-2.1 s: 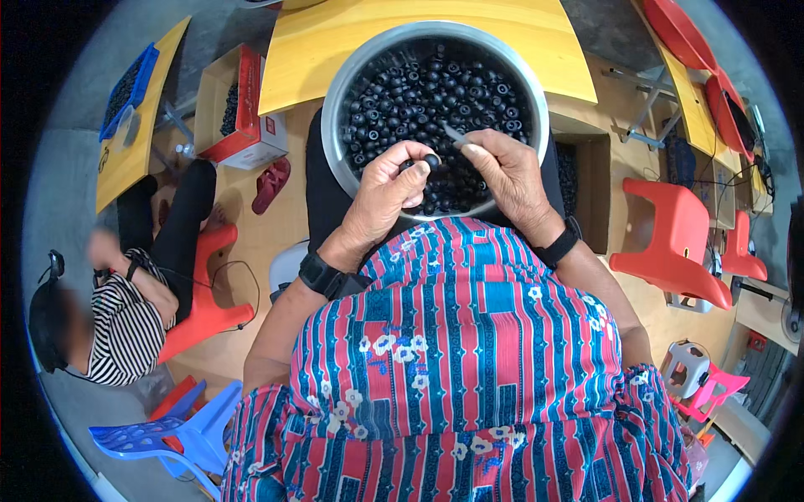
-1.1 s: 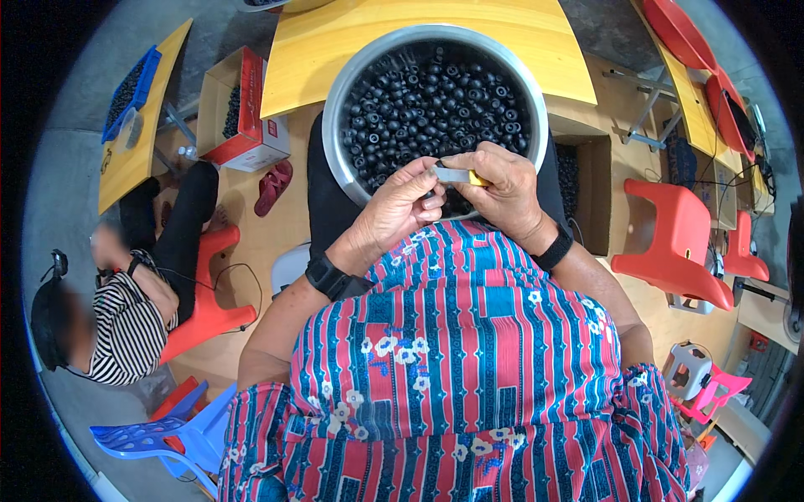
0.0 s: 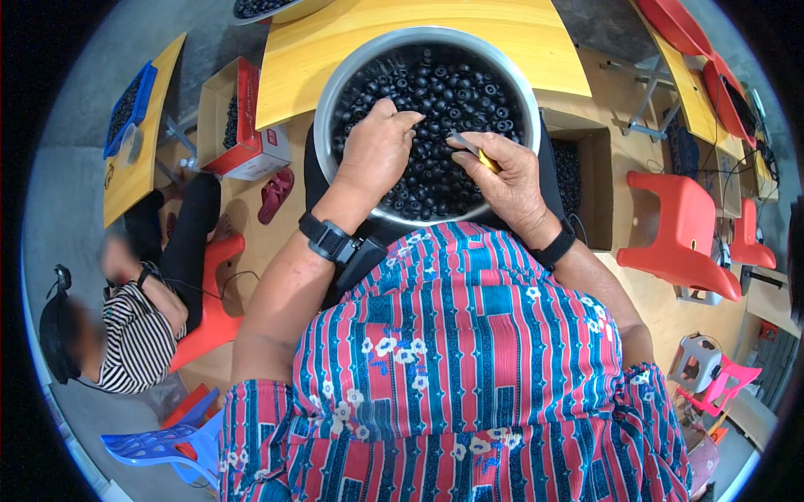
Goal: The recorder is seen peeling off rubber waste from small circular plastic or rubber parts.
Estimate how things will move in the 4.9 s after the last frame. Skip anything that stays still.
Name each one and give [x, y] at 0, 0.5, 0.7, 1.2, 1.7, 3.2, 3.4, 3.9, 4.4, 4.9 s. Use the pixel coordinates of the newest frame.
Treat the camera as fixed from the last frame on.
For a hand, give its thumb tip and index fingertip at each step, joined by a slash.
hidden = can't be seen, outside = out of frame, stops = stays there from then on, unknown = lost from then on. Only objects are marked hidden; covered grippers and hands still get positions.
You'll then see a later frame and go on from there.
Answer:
small yellow-handled knife: [475, 151] [480, 154] [471, 160] [463, 168] [445, 175] [443, 176] [443, 176] [442, 175] [449, 152] [445, 175]
small black rubber cap: hidden [436, 155] [437, 169] [441, 174] [426, 166] stops
left hand: [410, 133]/[418, 117] [422, 155]/[435, 147] [420, 167]/[441, 160] [429, 171]/[441, 180] [414, 160]/[429, 161] [418, 167]/[433, 166] stops
right hand: [456, 160]/[457, 140] [454, 165]/[454, 140] [447, 176]/[445, 146] [445, 185]/[442, 160] [448, 184]/[449, 171] [444, 188]/[449, 174] [444, 189]/[448, 173] [443, 186]/[447, 174] [454, 165]/[455, 162] [445, 188]/[448, 175]

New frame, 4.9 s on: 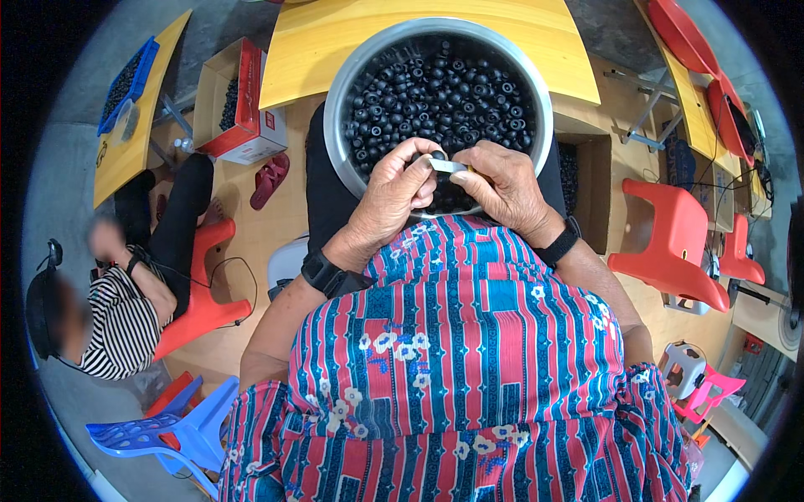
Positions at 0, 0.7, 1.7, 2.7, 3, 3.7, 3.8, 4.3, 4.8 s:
small yellow-handled knife: [455, 167] [453, 166] [457, 178] [456, 170] [455, 168] [472, 129] [472, 130] [460, 131] [448, 133]
small black rubber cap: [437, 158] [437, 159] [435, 165] [436, 160] [436, 159] [400, 156] [404, 157] hidden hidden
handful of black rubber caps: hidden hidden hidden hidden hidden [388, 178] [385, 178] [521, 116] hidden
left hand: [428, 157]/[440, 156] [427, 157]/[441, 158] [422, 156]/[437, 153] [429, 157]/[441, 156] [428, 159]/[439, 156] [389, 143]/[401, 142] [391, 147]/[399, 140] [532, 77]/[553, 96] [519, 78]/[534, 74]
right hand: [455, 180]/[457, 167] [455, 176]/[456, 166] [450, 191]/[440, 150] [457, 181]/[460, 166] [457, 177]/[461, 166] [480, 142]/[477, 143] [479, 142]/[477, 145] [460, 140]/[462, 124] [451, 141]/[456, 150]

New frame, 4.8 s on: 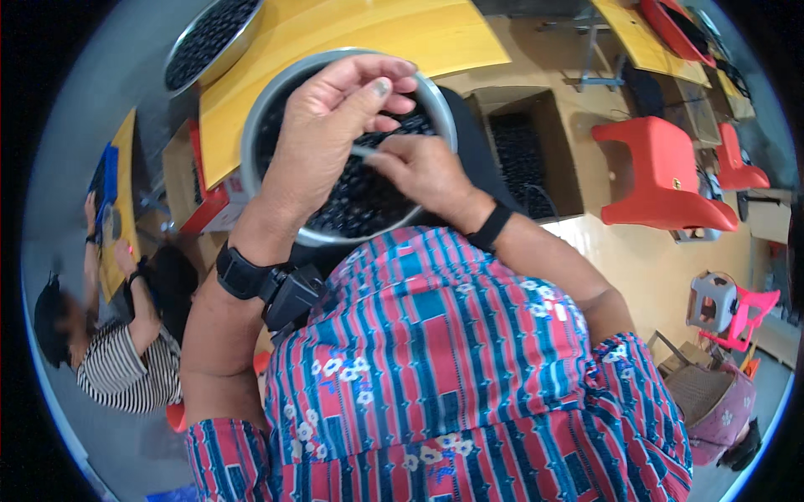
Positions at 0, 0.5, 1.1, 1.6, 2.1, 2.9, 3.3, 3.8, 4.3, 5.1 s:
small yellow-handled knife: [369, 153] [387, 139] [384, 144] [391, 166] [387, 179] [394, 170] [377, 159] [378, 188] [378, 186] [380, 172]
left hand: [382, 83]/[403, 70] [351, 209]/[352, 181] [354, 193]/[344, 176] [357, 184]/[362, 177] [365, 182]/[365, 178] [367, 186]/[380, 181] [353, 183]/[368, 178] stops
right hand: [372, 161]/[384, 166] [394, 148]/[399, 150] [392, 150]/[399, 154] [380, 182]/[380, 170] [373, 195]/[381, 187] [378, 195]/[374, 170] [387, 174]/[387, 163] [382, 198]/[384, 184] [382, 197]/[386, 182] [381, 182]/[387, 173]

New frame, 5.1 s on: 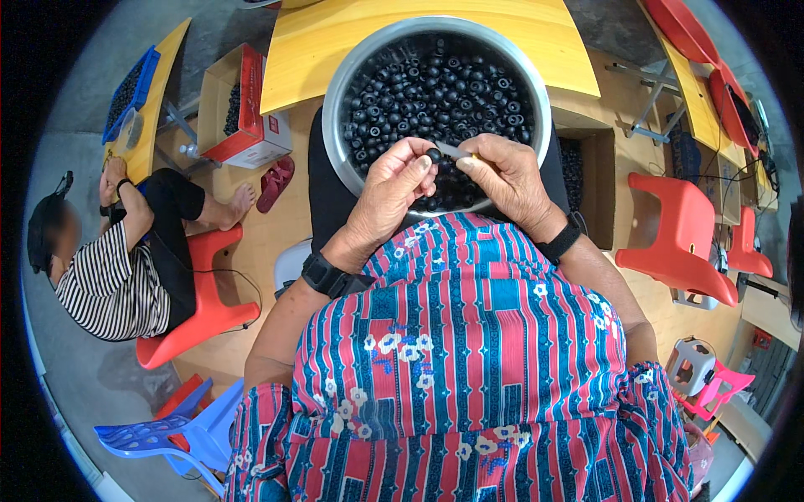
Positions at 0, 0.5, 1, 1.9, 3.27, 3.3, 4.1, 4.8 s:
small yellow-handled knife: [459, 153] [455, 165] [453, 164] [450, 162] [458, 164] [459, 161] [451, 169] [458, 140]

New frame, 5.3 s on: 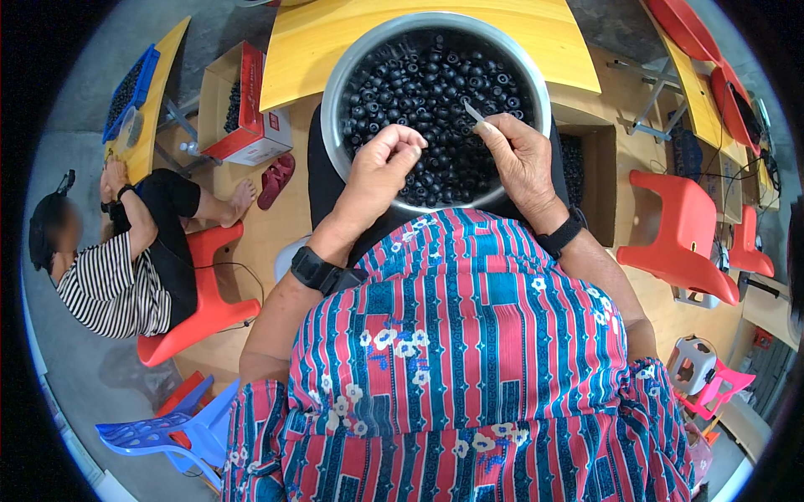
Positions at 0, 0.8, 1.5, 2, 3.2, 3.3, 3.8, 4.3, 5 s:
small yellow-handled knife: [477, 117] [469, 125] [467, 155] [464, 159] [451, 161] [450, 161] [474, 141] [466, 153] [451, 165]
small black rubber cap: hidden [418, 136] [448, 158] [446, 160] [431, 153] [431, 153] [432, 151] [443, 158] [435, 156]
left hand: [413, 149]/[423, 145] [426, 141]/[416, 129] [434, 149]/[445, 159] [434, 155]/[454, 158] [421, 152]/[437, 153] [422, 152]/[438, 153] [423, 151]/[436, 151] [429, 154]/[448, 155] [428, 151]/[442, 157]
right hand: [481, 128]/[481, 133] [472, 138]/[474, 137] [451, 170]/[448, 145] [450, 169]/[443, 147] unknown

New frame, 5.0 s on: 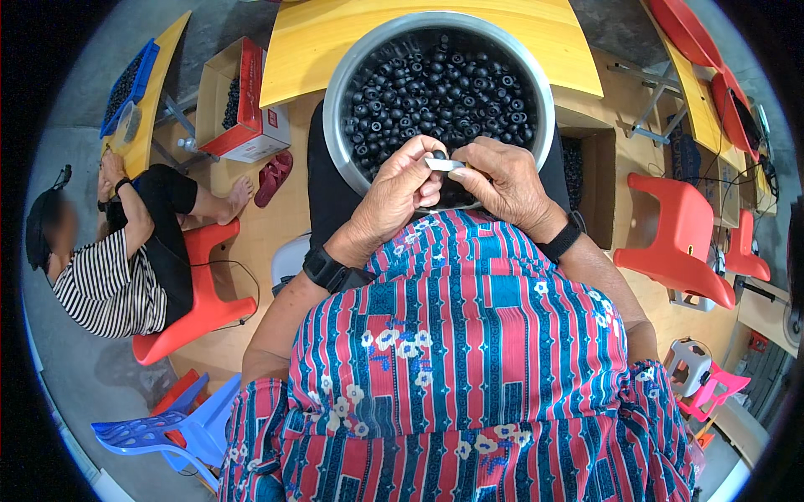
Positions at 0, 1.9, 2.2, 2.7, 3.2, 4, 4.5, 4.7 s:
small yellow-handled knife: [452, 166] [458, 169] [474, 149] [456, 164] [458, 161] [466, 135] [470, 136] [475, 147]
small black rubber cap: hidden hidden hidden hidden hidden hidden [414, 132] [433, 151]
left hand: [430, 151]/[443, 158] [431, 157]/[442, 158] [432, 152]/[443, 154] [431, 152]/[442, 156] [430, 156]/[444, 154] [406, 144]/[399, 125] [410, 137]/[403, 126] [420, 140]/[435, 148]
right hand: [455, 175]/[460, 165] [457, 172]/[447, 150] [453, 163]/[459, 147] [450, 177]/[457, 159] [451, 171]/[459, 158] [464, 145]/[470, 143] [461, 150]/[468, 140] [452, 163]/[455, 134]

